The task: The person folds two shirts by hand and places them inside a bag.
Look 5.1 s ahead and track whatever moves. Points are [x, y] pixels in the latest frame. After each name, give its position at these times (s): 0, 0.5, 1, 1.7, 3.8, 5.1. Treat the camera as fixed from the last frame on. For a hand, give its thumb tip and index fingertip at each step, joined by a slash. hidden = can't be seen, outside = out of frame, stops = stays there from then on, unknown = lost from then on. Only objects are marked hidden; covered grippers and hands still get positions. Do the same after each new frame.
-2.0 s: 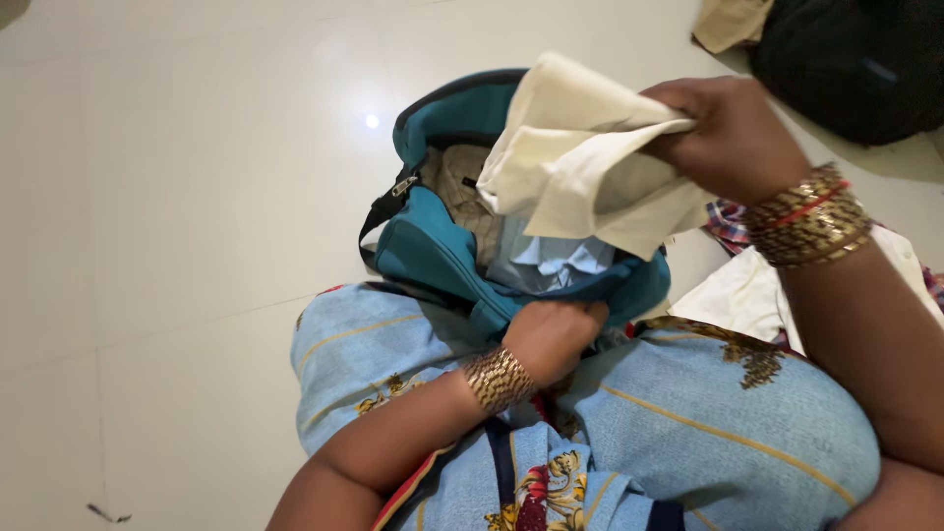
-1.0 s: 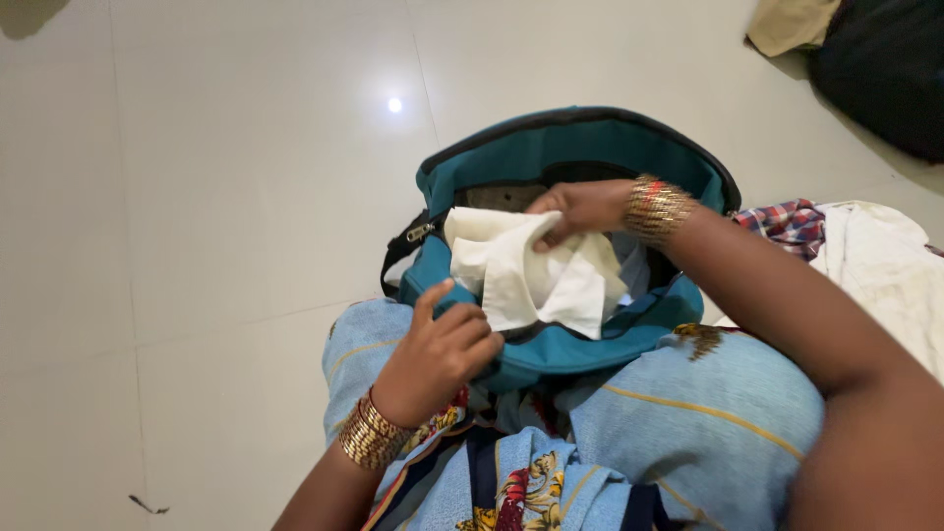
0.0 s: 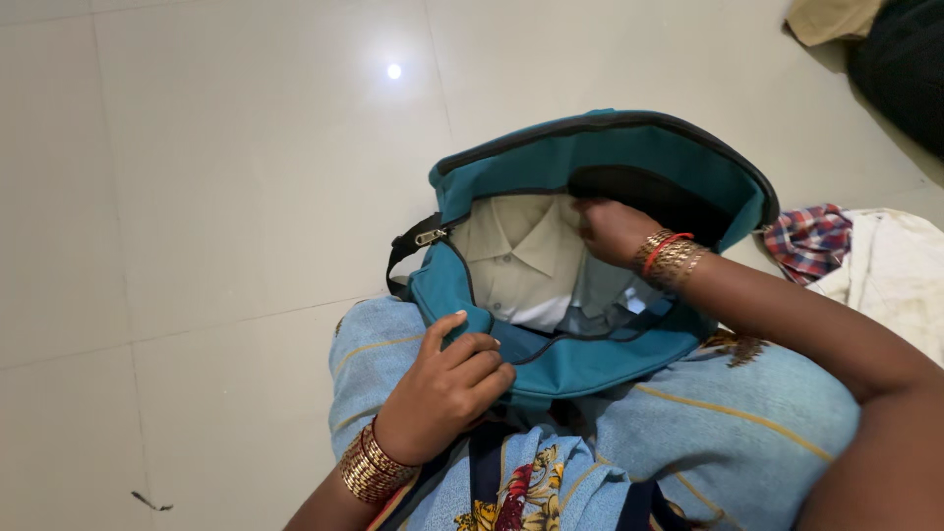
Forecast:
folded cream shirt: [516, 260] [513, 268] [520, 253] [554, 238] [75, 457] [75, 457]
teal duffel bag: [575, 254] [574, 274] [580, 258] [567, 259] [140, 377] [140, 377]
white pinstriped short-sleeve shirt: [888, 277] [888, 277] [888, 277] [888, 277] [915, 359] [856, 163]
left hand: [496, 384]/[508, 372] [492, 428]/[506, 414] [439, 340]/[444, 275] [469, 236]/[445, 213] [198, 445]/[184, 401] [391, 407]/[384, 375]
right hand: [584, 237]/[576, 220] [555, 338]/[513, 313] [566, 309]/[549, 288] [724, 355]/[698, 333] [844, 320]/[870, 314] outside

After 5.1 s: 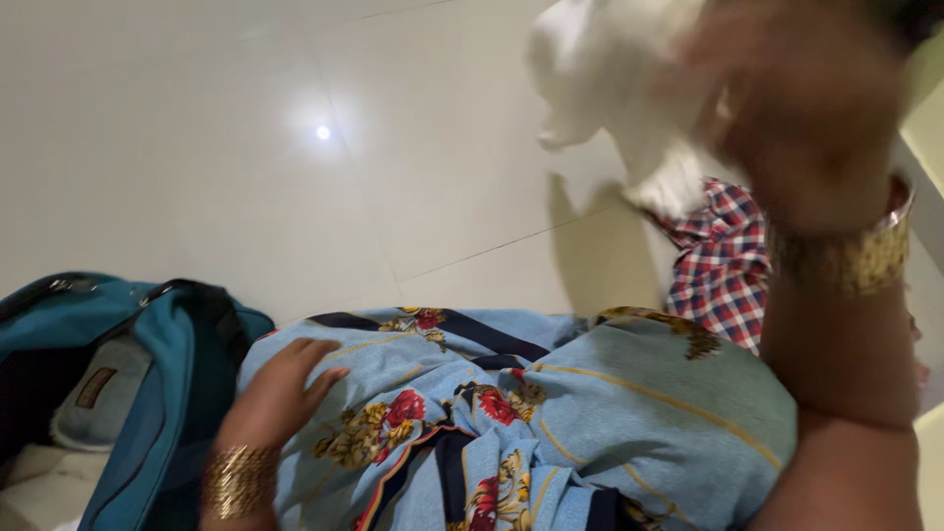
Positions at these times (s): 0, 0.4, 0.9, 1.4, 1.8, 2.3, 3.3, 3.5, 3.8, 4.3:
white pinstriped short-sleeve shirt: [627, 96] [434, 180] [439, 185] [436, 195] [504, 308] [555, 254] [539, 148] [598, 143] [606, 261] [496, 142]
left hand: [343, 370]/[334, 346] [356, 303]/[348, 289] [411, 261]/[386, 254] [435, 176]/[454, 160] [468, 266]/[483, 237] [462, 280]/[434, 247] unknown
right hand: [726, 100]/[702, 83] [582, 294]/[579, 282] [573, 300]/[555, 277] [600, 274]/[578, 210] [605, 227]/[598, 220] [627, 207]/[630, 183] [720, 62]/[746, 69] [663, 155]/[686, 158] [613, 218]/[630, 217] outside

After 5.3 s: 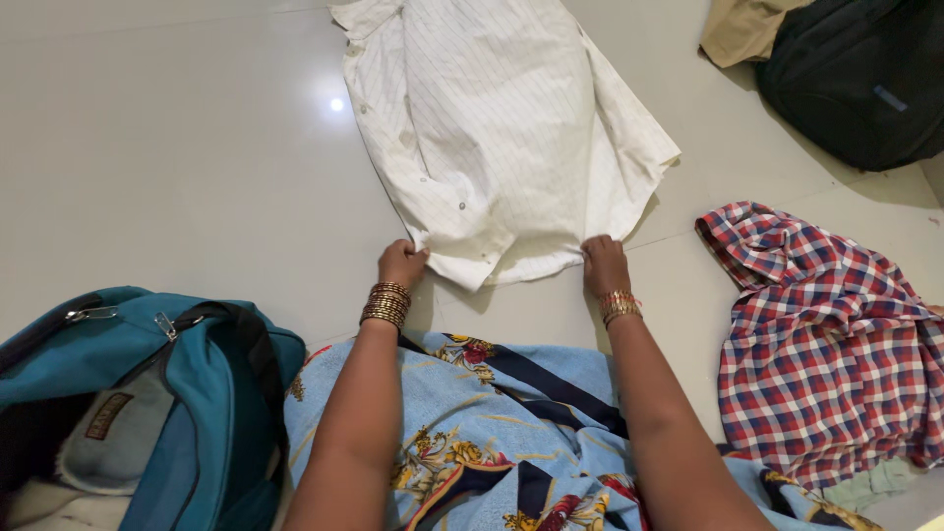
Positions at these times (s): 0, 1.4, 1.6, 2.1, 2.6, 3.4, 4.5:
white pinstriped short-sleeve shirt: [494, 133] [494, 184] [505, 183] [498, 175] [497, 182] [495, 185] [512, 186]
left hand: [428, 249]/[413, 254] [503, 284]/[491, 275] [513, 266]/[507, 247] [444, 208]/[460, 220] [484, 282]/[476, 254] [490, 300]/[474, 248] [512, 277]/[502, 258]
right hand: [585, 255]/[583, 245] [678, 236]/[681, 240] [715, 152]/[712, 163] [462, 252]/[458, 235] [548, 290]/[550, 291] [581, 319]/[580, 311] [639, 298]/[648, 278]

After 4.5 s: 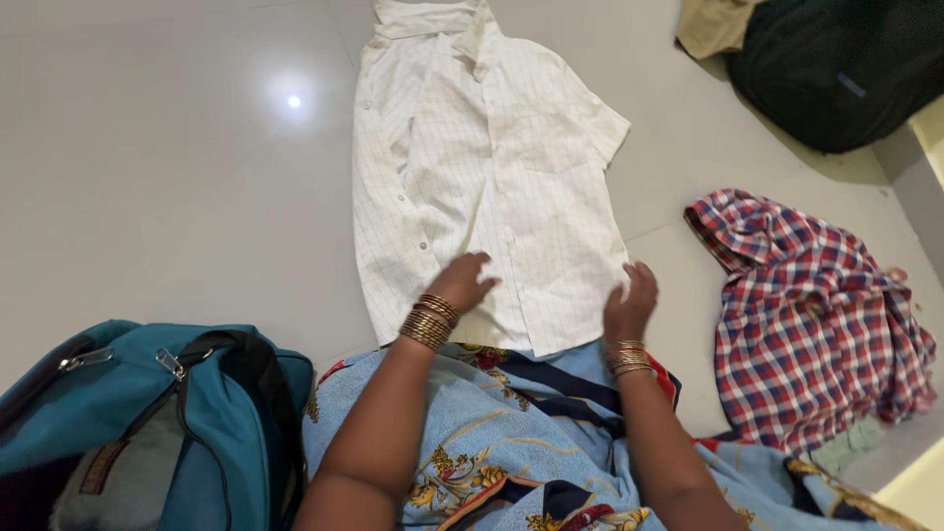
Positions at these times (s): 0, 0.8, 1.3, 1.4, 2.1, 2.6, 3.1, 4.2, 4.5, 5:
white pinstriped short-sleeve shirt: [487, 184] [468, 182] [487, 184] [490, 186] [499, 181] [487, 180] [476, 179] [473, 148] [486, 174] [483, 204]
left hand: [494, 277]/[482, 258] [437, 254]/[425, 226] [437, 258]/[429, 255] [436, 256]/[428, 261] [487, 258]/[486, 268] [445, 279]/[418, 268] [401, 278]/[382, 255] [398, 262]/[367, 236] [399, 296]/[382, 277] [462, 248]/[442, 225]
right hand: [618, 287]/[625, 266] [472, 169]/[469, 159] [371, 89]/[375, 79] [373, 90]/[377, 83] [542, 112]/[533, 95] [333, 132]/[336, 130] [483, 196]/[481, 180] [536, 203]/[553, 180] [546, 239]/[564, 215] [543, 284]/[559, 257]

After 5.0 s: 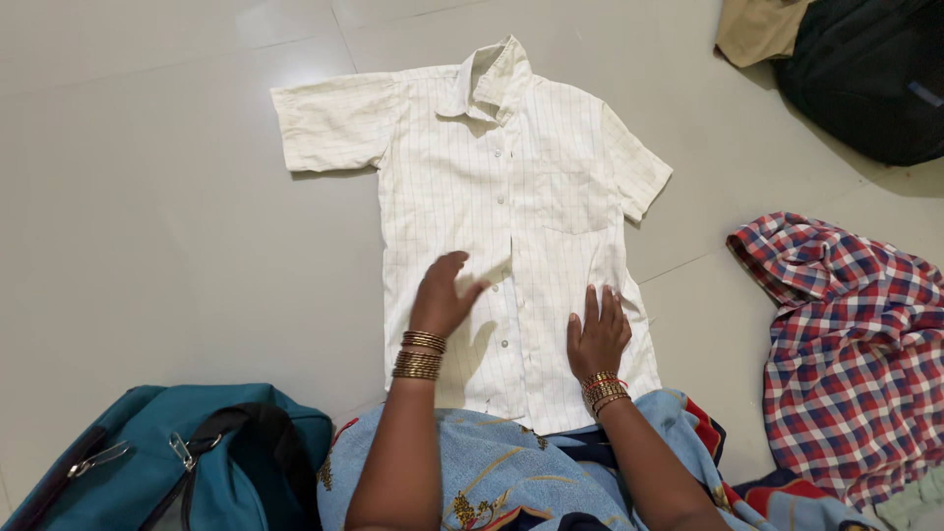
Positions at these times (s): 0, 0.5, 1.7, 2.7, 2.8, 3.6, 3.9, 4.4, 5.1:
white pinstriped short-sleeve shirt: [509, 236] [509, 236] [475, 230] [502, 205] [508, 201] [508, 201] [494, 229] [512, 269] [477, 276]
left hand: [484, 283]/[462, 257] [496, 293]/[478, 258] [526, 358]/[526, 344] [507, 302]/[502, 290] [496, 284]/[488, 278] [476, 307]/[463, 298] [457, 379]/[442, 357] [462, 429]/[435, 390] [472, 374]/[465, 361]
right hand: [573, 316]/[592, 286] [615, 264]/[626, 251] [556, 125]/[577, 101] [423, 143]/[422, 112] [489, 187]/[486, 167] [566, 277]/[581, 249] [555, 335]/[572, 304] [509, 369]/[518, 350] [492, 371]/[496, 369]

